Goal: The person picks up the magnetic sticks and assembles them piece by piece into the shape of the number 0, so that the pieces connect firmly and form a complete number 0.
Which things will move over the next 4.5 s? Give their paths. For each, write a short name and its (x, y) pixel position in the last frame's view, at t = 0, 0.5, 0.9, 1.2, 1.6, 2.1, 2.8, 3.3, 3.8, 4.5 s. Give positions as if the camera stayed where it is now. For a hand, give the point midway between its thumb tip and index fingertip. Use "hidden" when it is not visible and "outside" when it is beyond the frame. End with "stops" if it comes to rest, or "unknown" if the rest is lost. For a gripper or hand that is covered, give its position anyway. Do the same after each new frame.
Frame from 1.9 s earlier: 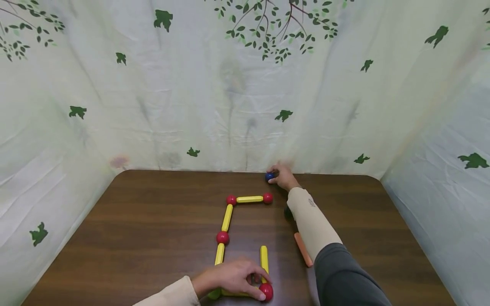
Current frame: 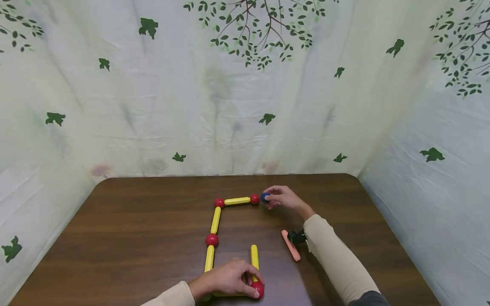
blue magnetic ball: (265, 197) (257, 222) (254, 235) (254, 237) stops
right hand: (257, 195) (249, 219) (245, 231) (245, 233) (244, 236) (246, 235) (271, 225) (274, 233) (275, 237) (271, 233)

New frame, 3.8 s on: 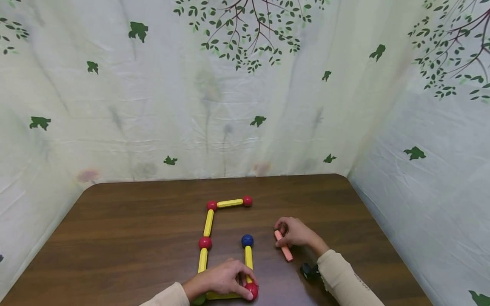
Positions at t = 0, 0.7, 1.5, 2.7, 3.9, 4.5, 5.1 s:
pink magnetic stick: (284, 246) (279, 242) (255, 219) (246, 222) stops
left hand: (248, 290) (247, 291) (247, 290) (246, 289) (246, 287) (207, 248) (194, 246)
right hand: (268, 238) (264, 234) (245, 212) (239, 214) (238, 214) (240, 218) (238, 240)

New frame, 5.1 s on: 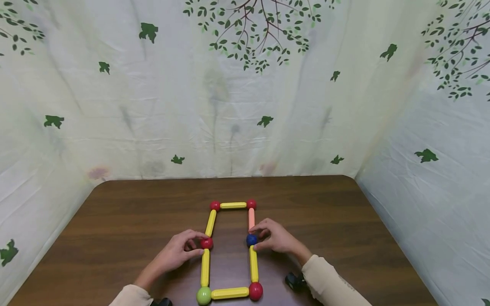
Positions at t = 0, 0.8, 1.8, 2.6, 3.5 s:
blue magnetic ball: (252, 241) (256, 228) stops
pink magnetic stick: (252, 219) (255, 210) stops
assembly of yellow magnetic sticks with red and green balls: (207, 243) (215, 231) stops
left hand: (200, 244) (209, 231) stops
right hand: (244, 239) (249, 227) stops

